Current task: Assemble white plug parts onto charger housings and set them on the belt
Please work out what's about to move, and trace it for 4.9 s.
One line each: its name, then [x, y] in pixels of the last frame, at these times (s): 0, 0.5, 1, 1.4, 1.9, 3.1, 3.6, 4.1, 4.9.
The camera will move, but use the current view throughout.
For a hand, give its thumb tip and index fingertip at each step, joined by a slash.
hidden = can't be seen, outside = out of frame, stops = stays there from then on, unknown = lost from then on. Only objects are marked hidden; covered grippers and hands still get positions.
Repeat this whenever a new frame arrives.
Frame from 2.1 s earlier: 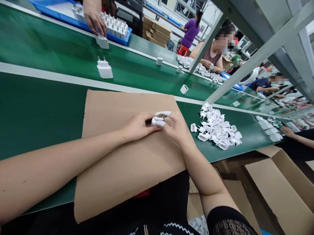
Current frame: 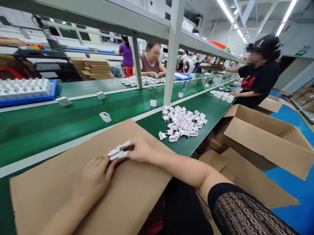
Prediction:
white charger housing: [116, 155] [99, 152] [40, 130] [17, 140] stops
white two-pin plug part: [115, 152] [94, 149] [31, 126] [8, 136] [8, 136] [8, 136] [8, 136] [8, 136] hidden
white charger housing: [105, 117] [105, 117] [105, 117] [54, 123] [94, 145] [100, 161] [96, 165] [99, 165] [96, 165]
white two-pin plug part: hidden hidden hidden hidden hidden [112, 149] [92, 153] [92, 163] [91, 164]
left hand: [116, 161]/[112, 164] [110, 152]/[108, 147] [59, 132]/[43, 132] [80, 125]/[59, 130] [103, 143]/[100, 136] [116, 160]/[113, 157] [117, 167]/[110, 150] [114, 164]/[109, 163] [114, 164]/[109, 162]
right hand: [119, 157]/[114, 151] [136, 145]/[135, 131] [159, 136]/[155, 131] [157, 139]/[151, 134] [157, 136]/[153, 129] [123, 149]/[122, 143] [106, 150]/[110, 142] [117, 156]/[106, 158] [118, 155]/[108, 159]

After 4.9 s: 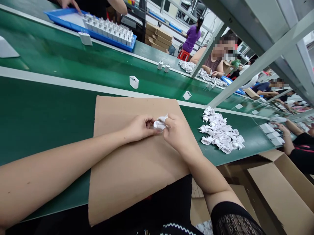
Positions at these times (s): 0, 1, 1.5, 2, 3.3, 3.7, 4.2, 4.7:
white charger housing: [158, 126] [166, 129] [145, 75] [124, 76] stops
white two-pin plug part: [158, 123] [168, 127] [148, 68] [125, 68] stops
white charger housing: [134, 82] [134, 82] [134, 82] hidden [169, 126] [171, 136] [167, 139] [166, 137]
white two-pin plug part: hidden hidden hidden hidden [206, 117] [202, 124] [189, 128] [178, 131]
left hand: [162, 132]/[156, 127] [165, 134]/[160, 128] [142, 86]/[137, 81] [118, 58]/[114, 75] [169, 132]/[166, 123] [173, 148]/[169, 132] [172, 148]/[166, 134] [168, 143]/[164, 134]
right hand: [168, 128]/[160, 125] [164, 128]/[164, 110] [201, 127]/[204, 124] [197, 126]/[196, 117] [191, 114]/[194, 107] [185, 115]/[183, 114] [173, 123]/[176, 119] [169, 127]/[170, 121]

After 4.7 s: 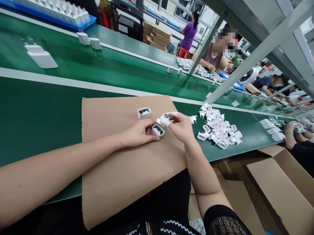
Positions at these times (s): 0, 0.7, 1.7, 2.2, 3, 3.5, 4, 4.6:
white charger housing: [158, 131] [149, 126] [157, 94] [128, 77] [54, 63] stops
white two-pin plug part: [162, 121] [141, 122] [155, 90] [127, 73] [46, 54] stops
white charger housing: [144, 114] [144, 114] [144, 114] [144, 114] [151, 120] [150, 119] [148, 119] [151, 121]
white two-pin plug part: [193, 119] [193, 119] [196, 119] [190, 115] [167, 109] [151, 116] [148, 116] [151, 118]
left hand: [161, 138]/[158, 129] [161, 133]/[151, 128] [152, 101]/[146, 94] [139, 82]/[130, 76] [156, 125]/[154, 118] [156, 125]/[152, 122] stops
right hand: [162, 121]/[162, 116] [164, 127]/[156, 124] [189, 125]/[188, 118] [189, 115]/[187, 108] [165, 106]/[165, 104] [159, 120]/[149, 116] [159, 121]/[152, 120] [156, 121]/[149, 116]

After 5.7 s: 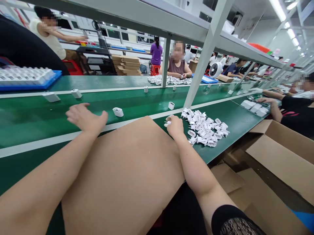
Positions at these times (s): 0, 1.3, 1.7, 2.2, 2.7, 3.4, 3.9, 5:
white charger housing: [118, 112] [133, 149] [130, 148] [129, 150] [131, 147] [102, 117] [91, 118] [91, 118]
white two-pin plug part: hidden [140, 134] [134, 143] [134, 144] [134, 141] [99, 114] [88, 115] [88, 115]
white charger housing: [171, 105] [171, 105] [171, 105] [171, 105] [171, 105] [171, 105] [118, 117] [129, 146]
white two-pin plug part: hidden hidden [157, 122] [157, 122] [157, 122] [161, 123] [147, 126] [136, 140]
left hand: [104, 109]/[86, 109] [140, 149]/[139, 145] [139, 149]/[140, 145] [139, 149]/[138, 149] [141, 149]/[139, 147] [109, 117]/[100, 117] [123, 118]/[119, 114] [141, 147]/[140, 143]
right hand: [171, 125]/[168, 121] [136, 133]/[138, 130] [138, 142]/[131, 138] [143, 144]/[129, 144] [139, 144]/[129, 138] [164, 125]/[161, 120] [148, 128]/[145, 123] [141, 141]/[132, 137]

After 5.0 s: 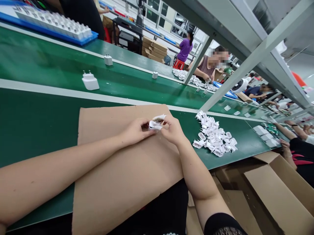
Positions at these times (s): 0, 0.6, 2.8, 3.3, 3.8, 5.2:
white charger housing: [154, 126] [152, 126] [103, 86] stops
white two-pin plug part: [154, 123] [154, 124] [101, 81] stops
brown cardboard sheet: [127, 160] [127, 160] [124, 140] [133, 150] [129, 152] [136, 152]
left hand: [158, 131]/[156, 128] [157, 131]/[155, 129] [99, 136]/[82, 119] [101, 138]/[89, 124] [105, 137]/[96, 123] [104, 141]/[106, 135]
right hand: [159, 126]/[153, 119] [159, 125]/[150, 120] [163, 111]/[162, 111] [181, 139]/[191, 127] [201, 144]/[214, 140] [192, 118]/[191, 114]

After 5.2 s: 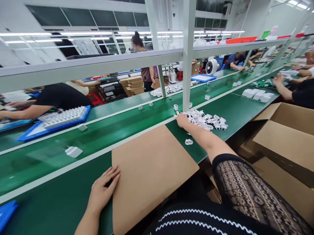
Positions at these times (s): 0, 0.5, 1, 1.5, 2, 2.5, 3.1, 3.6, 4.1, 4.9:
white charger housing: [176, 107] [176, 107] [176, 107] [176, 107] [164, 112] [154, 136] [146, 145] stops
white two-pin plug part: hidden hidden [155, 145] [157, 147] [158, 140] [158, 136] [153, 143] [153, 143] stops
right hand: [178, 122]/[176, 119] [173, 120]/[171, 118] [158, 146]/[154, 145] [159, 147]/[157, 148] [160, 141]/[157, 138] [157, 136]/[157, 134] [158, 142]/[151, 143] [158, 142]/[154, 145] [157, 141]/[150, 142] [161, 145]/[155, 135]

